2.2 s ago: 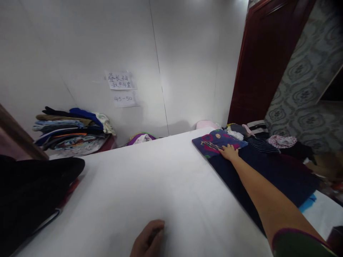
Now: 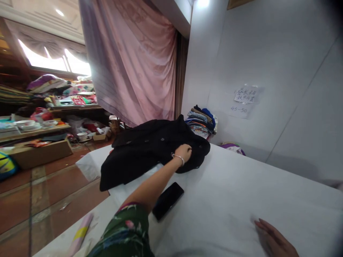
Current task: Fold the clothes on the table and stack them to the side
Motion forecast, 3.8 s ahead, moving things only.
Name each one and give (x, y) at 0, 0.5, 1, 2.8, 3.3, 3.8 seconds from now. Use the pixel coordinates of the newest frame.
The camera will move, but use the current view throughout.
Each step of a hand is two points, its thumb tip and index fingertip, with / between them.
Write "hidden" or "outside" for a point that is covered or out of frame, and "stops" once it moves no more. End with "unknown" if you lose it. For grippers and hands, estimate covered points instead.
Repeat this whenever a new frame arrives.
black buttoned coat with crest: (153, 148) (152, 149) (152, 148) (260, 229) (260, 235) outside
left hand: (190, 150)/(192, 149) (172, 141)/(172, 140) (176, 155)/(177, 148) (245, 180)/(236, 174) (248, 195)/(242, 195) (236, 192)/(228, 193)

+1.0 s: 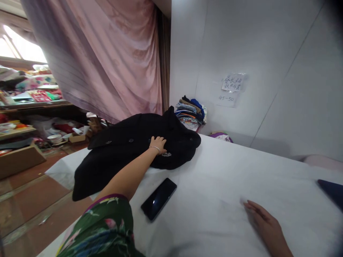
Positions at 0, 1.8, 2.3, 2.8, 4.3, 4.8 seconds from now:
black buttoned coat with crest: (138, 146) (239, 206) (241, 211) (258, 227) (235, 213) (248, 216)
left hand: (166, 150)/(166, 143) (235, 167)/(226, 163) (238, 181)/(232, 181) (227, 181)/(219, 182) (213, 154)/(207, 156) (208, 180)/(209, 183)

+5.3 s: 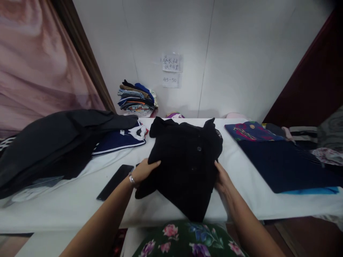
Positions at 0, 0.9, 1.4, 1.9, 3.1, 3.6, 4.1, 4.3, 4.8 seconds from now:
black buttoned coat with crest: (183, 163) (182, 178) (180, 174) (190, 156) (190, 166) (185, 160) (186, 155) (187, 155) (191, 161)
left hand: (162, 161)/(161, 161) (165, 156)/(166, 153) (175, 162)/(175, 163) (226, 157)/(223, 158) (165, 124)/(162, 124) (160, 132)/(155, 131) (152, 160)/(148, 156) (153, 156)/(152, 156) (161, 173)/(160, 166)
right hand: (214, 161)/(212, 156) (184, 164)/(184, 147) (218, 155)/(225, 148) (260, 120)/(260, 116) (214, 123)/(216, 123) (205, 126)/(207, 122) (226, 164)/(219, 165) (228, 164)/(224, 163) (237, 179)/(235, 167)

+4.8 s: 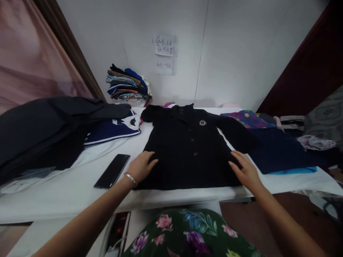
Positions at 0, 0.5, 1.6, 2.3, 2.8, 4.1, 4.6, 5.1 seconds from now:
black buttoned coat with crest: (186, 148) (186, 148) (178, 154) (182, 156) (184, 158) (182, 152) stops
left hand: (157, 161)/(155, 154) (176, 178)/(175, 179) (144, 149)/(141, 146) (147, 138)/(143, 141) (154, 124)/(149, 128) (156, 148)/(153, 141) (160, 177)/(159, 164) (160, 163)/(160, 155)
right hand: (229, 163)/(229, 153) (207, 176)/(203, 166) (200, 160)/(199, 159) (220, 150)/(222, 149) unknown

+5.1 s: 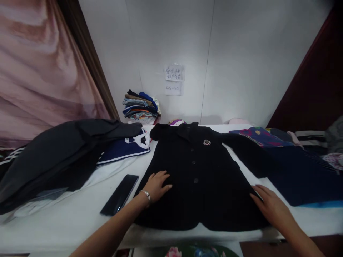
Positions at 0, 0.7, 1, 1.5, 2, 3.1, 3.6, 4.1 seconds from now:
left hand: (171, 186)/(170, 176) (191, 136)/(188, 134) (193, 135)/(190, 135) (203, 137)/(200, 136) (195, 133)/(192, 133) (202, 150)/(199, 144) (203, 156)/(200, 150) (203, 156)/(201, 151)

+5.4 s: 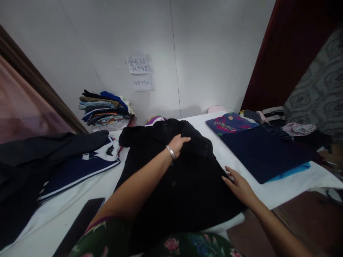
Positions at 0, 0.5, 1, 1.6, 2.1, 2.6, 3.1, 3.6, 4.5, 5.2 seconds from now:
black buttoned coat with crest: (176, 178) (173, 180) (156, 180) (157, 182) (160, 177) stops
left hand: (192, 139)/(191, 136) (167, 101)/(167, 101) (134, 102)/(136, 105) (124, 118)/(126, 119) (154, 176)/(160, 180) (172, 186)/(174, 192) (175, 186)/(175, 195) (173, 171)/(169, 165) (190, 181)/(185, 165) (190, 178)/(185, 165)
right hand: (224, 177)/(223, 167) (225, 180)/(224, 166) (180, 204)/(171, 191) (179, 144)/(180, 137) (177, 143)/(175, 139) (177, 138)/(175, 134) (178, 130)/(179, 128) (181, 133)/(181, 131) (171, 132)/(174, 130) (172, 153)/(173, 147)

